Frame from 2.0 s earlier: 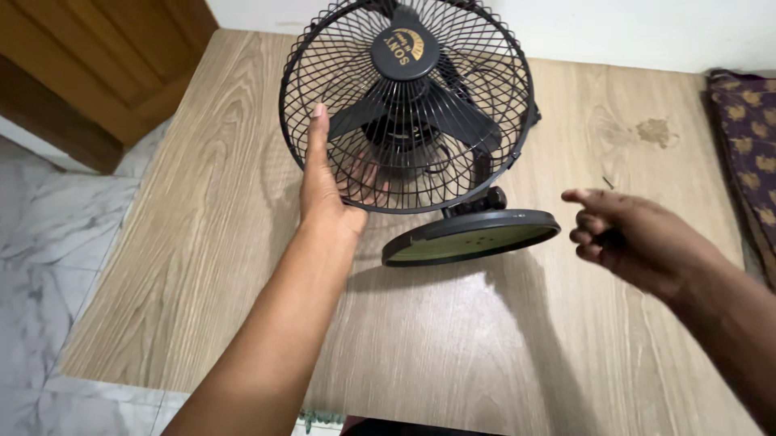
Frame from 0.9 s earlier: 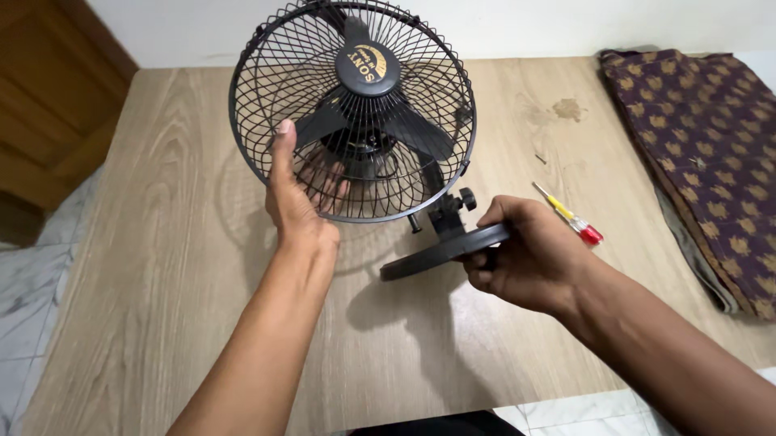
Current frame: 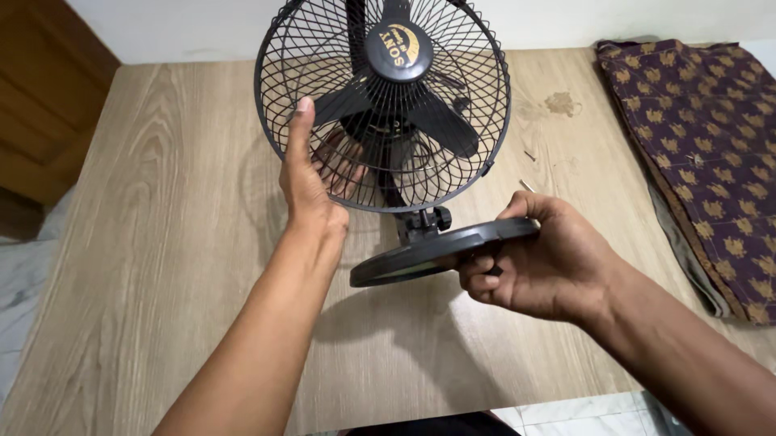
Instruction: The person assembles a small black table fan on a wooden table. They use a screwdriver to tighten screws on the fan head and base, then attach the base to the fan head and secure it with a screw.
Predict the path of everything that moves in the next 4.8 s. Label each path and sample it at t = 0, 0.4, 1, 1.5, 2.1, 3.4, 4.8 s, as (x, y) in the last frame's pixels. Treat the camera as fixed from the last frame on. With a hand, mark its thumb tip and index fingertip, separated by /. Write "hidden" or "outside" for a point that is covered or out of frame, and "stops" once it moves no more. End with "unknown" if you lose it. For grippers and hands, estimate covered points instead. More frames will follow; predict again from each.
small black clip with screw: hidden hidden hidden (465, 183) (464, 192) (437, 220) (427, 229)
left hand: (306, 103)/(328, 115) (316, 108)/(330, 119) (310, 112)/(324, 125) (307, 111)/(317, 120) (310, 113)/(320, 123) (311, 113)/(317, 119) (313, 121)/(317, 122)
right hand: (505, 213)/(478, 237) (501, 214)/(466, 248) (585, 210)/(568, 228) (481, 177)/(466, 174) (479, 193)/(482, 173) (453, 224)/(451, 222) (441, 233)/(438, 230)

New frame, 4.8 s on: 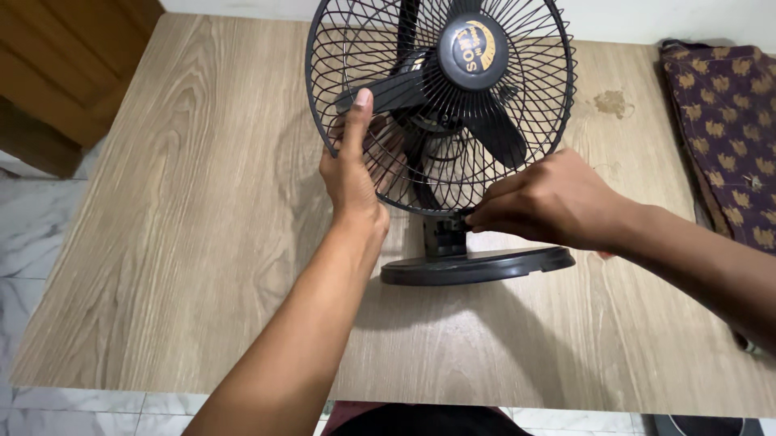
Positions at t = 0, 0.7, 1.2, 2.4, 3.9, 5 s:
red and yellow screwdriver: (604, 254) hidden hidden hidden (671, 108) (559, 168)
left hand: (364, 98)/(364, 99) (390, 135)/(398, 132) (443, 220)/(437, 185) (450, 223)/(437, 190) (445, 220)/(435, 189) (448, 223)/(437, 195)
right hand: (482, 229)/(478, 225) (478, 219)/(475, 218) (474, 217)/(473, 215) (467, 219)/(467, 213) (677, 120)/(696, 106) (557, 176)/(606, 129)

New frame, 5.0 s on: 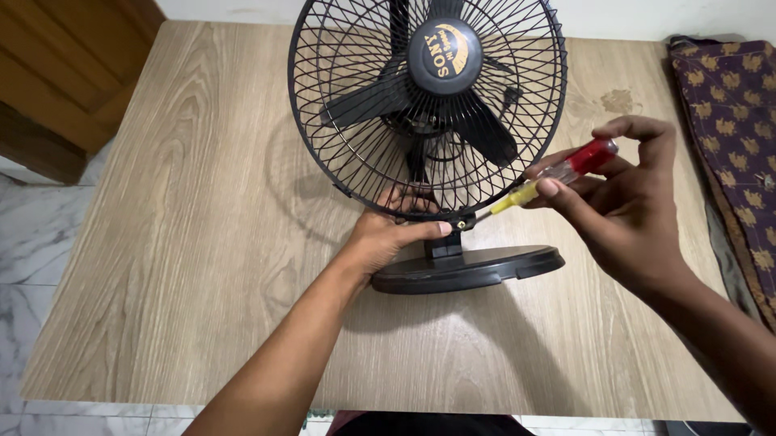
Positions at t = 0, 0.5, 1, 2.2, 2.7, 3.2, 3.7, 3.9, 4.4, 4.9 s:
red and yellow screwdriver: (546, 182) (545, 185) (543, 190) (529, 198) (505, 212) (515, 208) (521, 199) (515, 211) (509, 220) (509, 221)
right hand: (551, 184)/(599, 135) (551, 189)/(599, 143) (543, 198)/(597, 152) (531, 214)/(585, 168) (510, 233)/(539, 186) (513, 219)/(555, 175) (525, 213)/(576, 166) (519, 224)/(554, 174) (520, 231)/(531, 196) (513, 230)/(533, 198)

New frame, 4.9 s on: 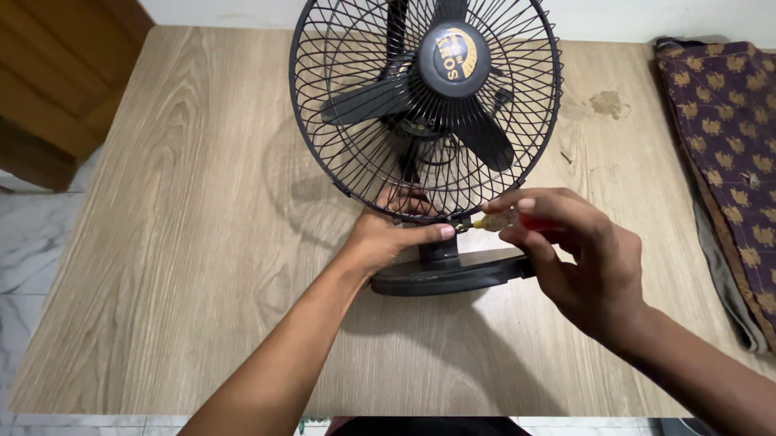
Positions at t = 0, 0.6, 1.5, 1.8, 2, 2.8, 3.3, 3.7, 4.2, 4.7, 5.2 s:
red and yellow screwdriver: (507, 220) (513, 208) (518, 224) (519, 228) (519, 224) (511, 211) (516, 223) (522, 212) (511, 221) (517, 219) (518, 209)
right hand: (510, 229)/(531, 197) (500, 219)/(536, 172) (507, 237)/(545, 216) (500, 234)/(550, 196) (508, 237)/(545, 201) (525, 230)/(512, 185) (515, 235)/(530, 207) (505, 218)/(529, 204) (505, 240)/(502, 214) (492, 232)/(502, 211) (508, 227)/(506, 202)

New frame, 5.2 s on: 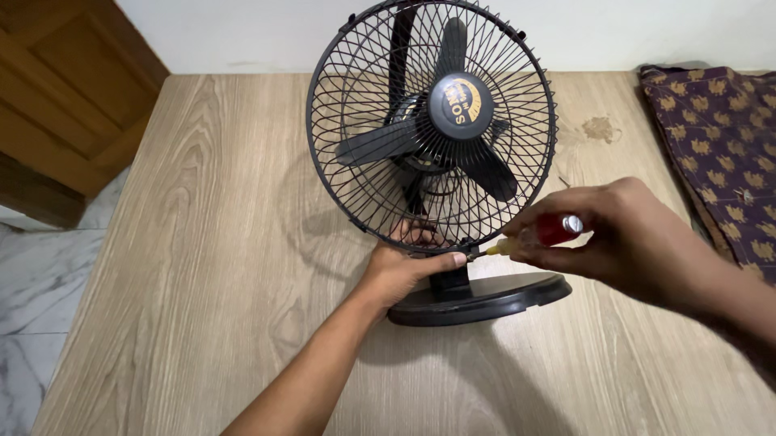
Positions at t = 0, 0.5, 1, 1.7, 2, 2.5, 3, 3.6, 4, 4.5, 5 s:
red and yellow screwdriver: (525, 240) (528, 253) (528, 257) (524, 254) (524, 254) (521, 250) (524, 256) (520, 256) (519, 257) (523, 260) (526, 263)
right hand: (517, 257)/(513, 233) (513, 272)/(515, 244) (540, 277)/(538, 249) (544, 279)/(516, 248) (546, 273)/(525, 242) (526, 272)/(511, 244) (543, 275)/(525, 246) (530, 270)/(504, 254) (537, 274)/(530, 252) (525, 286)/(506, 256) (528, 282)/(524, 251)

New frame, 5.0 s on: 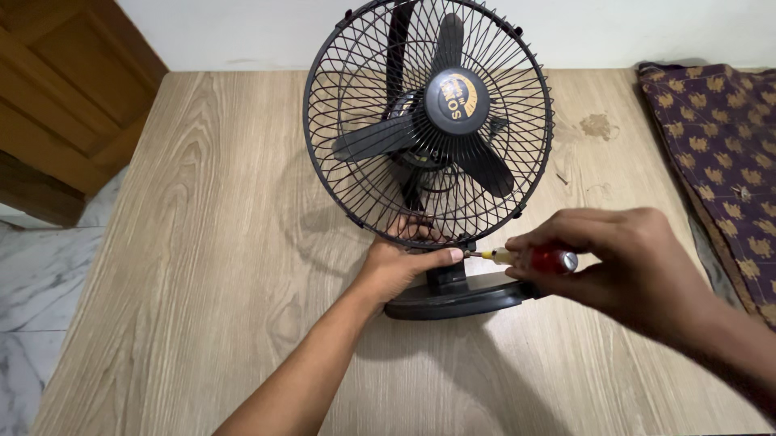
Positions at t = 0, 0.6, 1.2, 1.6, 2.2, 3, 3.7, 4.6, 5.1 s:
red and yellow screwdriver: (521, 258) (523, 255) (517, 252) (520, 244) (561, 229) (560, 246) (554, 214) (482, 256) (497, 238)
right hand: (523, 277)/(519, 246) (518, 269)/(521, 251) (501, 255)/(531, 252) (502, 241)/(538, 247) (578, 239)/(602, 239) (560, 254)/(558, 252) (529, 257)/(524, 238) (485, 261)/(465, 248) (485, 261)/(473, 237)

